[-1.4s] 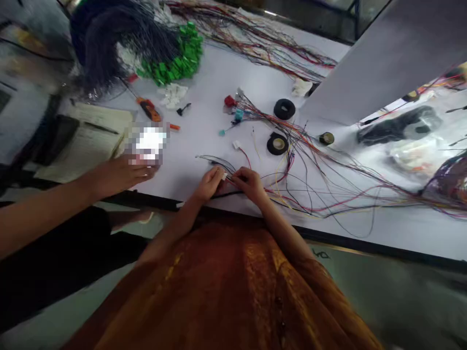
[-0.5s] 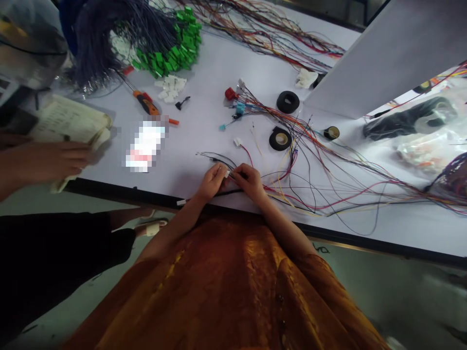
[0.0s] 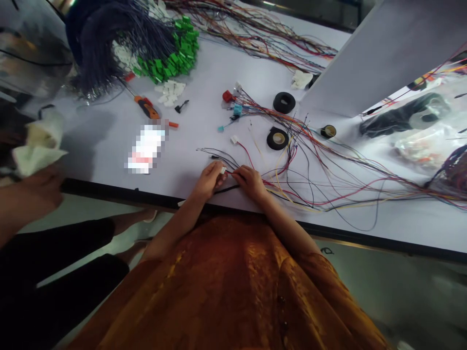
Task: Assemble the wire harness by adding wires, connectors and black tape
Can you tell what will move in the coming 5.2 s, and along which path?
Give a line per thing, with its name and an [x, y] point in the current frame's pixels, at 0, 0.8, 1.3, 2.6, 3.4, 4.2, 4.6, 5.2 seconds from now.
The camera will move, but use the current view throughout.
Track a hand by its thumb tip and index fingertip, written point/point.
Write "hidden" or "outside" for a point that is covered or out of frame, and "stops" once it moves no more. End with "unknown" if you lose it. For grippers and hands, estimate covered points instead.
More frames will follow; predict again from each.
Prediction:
black tape roll with tan core: [277, 138] [277, 138] [267, 144] [239, 165] [237, 169] [263, 169] [242, 181] [267, 175]
multicolored wire harness with white connectors: [263, 184] [262, 177] [259, 174] [272, 178] [263, 175] [263, 178] stops
left hand: [223, 160]/[224, 169] [233, 165]/[226, 163] [226, 164]/[226, 161] [246, 180]/[250, 173] [237, 156]/[234, 156] [243, 168]/[241, 167] [253, 166]/[250, 170] [248, 174]/[247, 172]
right hand: [231, 175]/[231, 178] [262, 150]/[261, 148] [271, 143]/[273, 136] [256, 162]/[254, 176] [237, 198]/[232, 189] [264, 166]/[268, 161] [238, 195]/[238, 183] [267, 172]/[271, 166]

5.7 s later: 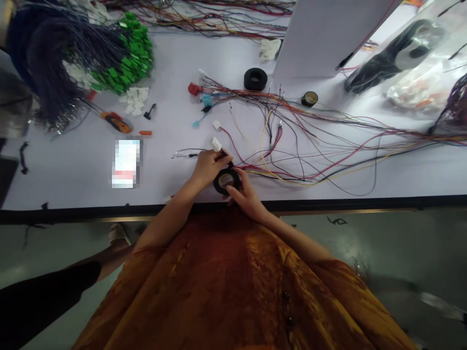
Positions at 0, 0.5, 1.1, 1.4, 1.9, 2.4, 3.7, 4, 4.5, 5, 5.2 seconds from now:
black tape roll with tan core: [228, 181] [239, 157] [253, 161] [256, 170] [242, 181] [236, 160] hidden [245, 162] [248, 129] stops
multicolored wire harness with white connectors: [250, 169] [247, 171] [248, 172] [248, 173] [255, 170] [250, 174] [249, 172] [243, 174] [237, 171] stops
left hand: [232, 156]/[230, 161] [237, 182]/[238, 185] [234, 170]/[236, 169] [236, 164]/[233, 167] [245, 161]/[244, 158] [239, 185]/[246, 181] [239, 170]/[239, 174] [236, 169]/[237, 172] [223, 170]/[225, 172] [209, 166]/[198, 154] [212, 173]/[214, 171]
right hand: [226, 187]/[231, 168] [242, 157]/[246, 149] [255, 162]/[260, 155] [256, 175]/[259, 155] [230, 186]/[236, 169] [254, 171]/[247, 161] [242, 173]/[241, 175] [235, 159]/[232, 162] [230, 165]/[231, 169] [230, 173]/[232, 175] [233, 178]/[231, 177]

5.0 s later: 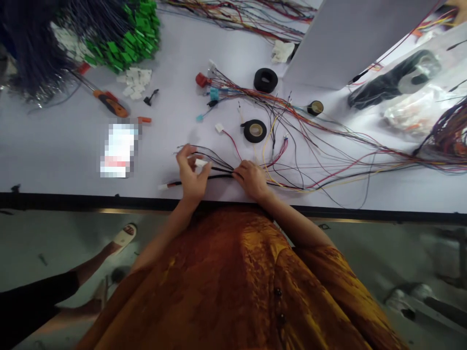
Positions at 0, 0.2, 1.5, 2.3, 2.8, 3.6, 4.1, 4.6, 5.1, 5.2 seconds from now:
multicolored wire harness with white connectors: [241, 174] [240, 174] [249, 173] [248, 172] [249, 171] [251, 172] [249, 173] stops
left hand: [212, 163]/[202, 149] [214, 170]/[215, 168] [199, 168]/[198, 162] [203, 164]/[203, 160] [201, 162]/[202, 160] [202, 161]/[202, 160] [205, 164]/[204, 161] [205, 166]/[204, 163] [196, 159]/[199, 157] [197, 159]/[200, 157]
right hand: [232, 173]/[233, 174] [235, 178]/[231, 176] [264, 175]/[264, 172] [247, 131]/[249, 125] [279, 149]/[280, 152] [283, 165]/[281, 171] [267, 165]/[264, 162] [350, 157]/[345, 164] [336, 159]/[339, 152] [288, 148]/[292, 139]

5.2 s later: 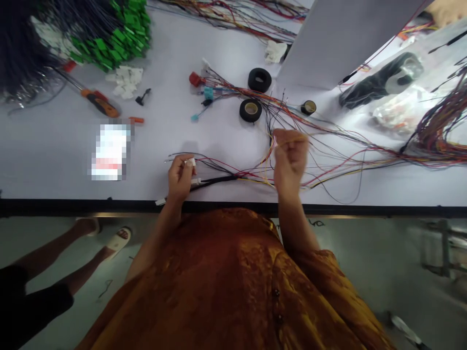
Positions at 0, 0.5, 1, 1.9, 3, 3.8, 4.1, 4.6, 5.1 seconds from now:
black tape roll with tan core: [250, 110] [250, 110] [250, 110] [250, 110] [250, 110] [228, 131] [217, 139] [208, 147] [205, 153]
multicolored wire harness with white connectors: [244, 175] [232, 178] [235, 178] [236, 178] [237, 177] [241, 174] [239, 176] [237, 175] [236, 172]
left hand: [193, 160]/[195, 158] [186, 158]/[194, 157] [187, 161]/[194, 155] [189, 162]/[196, 156] [199, 163]/[198, 157] [195, 154]/[193, 150] [196, 155]/[196, 152] [198, 152]/[197, 149] [200, 147]/[198, 147]
right hand: [283, 148]/[286, 138] [207, 164]/[207, 166] [213, 162]/[213, 167] [209, 166]/[212, 170] [208, 167]/[205, 168] [228, 124]/[230, 115] [216, 135]/[219, 124] [210, 172]/[211, 168] [215, 184]/[214, 167]

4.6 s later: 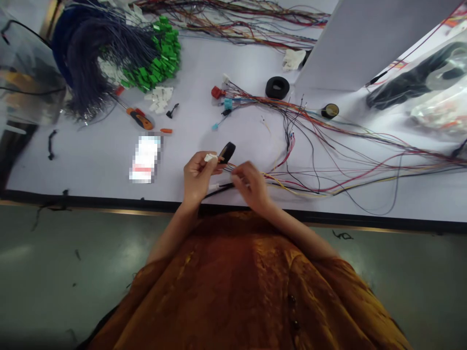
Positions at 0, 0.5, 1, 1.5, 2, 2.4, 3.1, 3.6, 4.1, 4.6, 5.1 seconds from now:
black tape roll with tan core: [227, 154] [224, 160] [252, 165] [251, 160] [256, 155] [254, 149] [258, 176] [269, 163] [252, 176] [251, 161] [263, 165]
multicolored wire harness with white connectors: [254, 180] [252, 178] [256, 178] [259, 180] [259, 176] [269, 171] [274, 177] [267, 175] [270, 176] [261, 175] [263, 177]
left hand: [218, 158]/[217, 156] [220, 154]/[218, 154] [233, 164]/[231, 156] [252, 184]/[257, 182] [251, 175]/[250, 177] [241, 150]/[241, 157] [252, 151]/[250, 155] [241, 160]/[240, 163] [257, 153]/[255, 158] [245, 173]/[244, 174] [256, 172]/[253, 168]
right hand: [228, 177]/[229, 173] [233, 189]/[232, 173] [254, 160]/[254, 153] [256, 156]/[253, 148] [257, 154]/[257, 148] [257, 177]/[259, 166] [261, 187]/[263, 169] [270, 157]/[276, 144] [250, 190]/[255, 169] [261, 170]/[253, 160] [259, 176]/[260, 170]

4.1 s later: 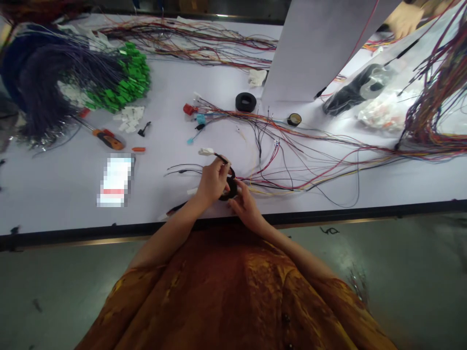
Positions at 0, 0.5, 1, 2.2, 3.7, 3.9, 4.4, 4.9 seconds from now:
black tape roll with tan core: [229, 186] [228, 171] [240, 174] hidden [249, 156] stops
multicolored wire harness with white connectors: [246, 184] [237, 183] [241, 185] [230, 182] [235, 189] [234, 189] [238, 189] [241, 190]
left hand: [231, 163]/[230, 168] [220, 183]/[221, 185] [233, 181]/[231, 177] [229, 177]/[230, 179] [199, 194]/[206, 193] [205, 197]/[215, 191] [222, 194]/[227, 191] [231, 192]/[231, 191]
right hand: [229, 200]/[232, 178] [238, 179]/[229, 170] [238, 185]/[238, 178] [227, 180]/[229, 184] [241, 192]/[238, 190] [240, 191]/[236, 189] [258, 188]/[255, 185] [258, 187]/[259, 190]

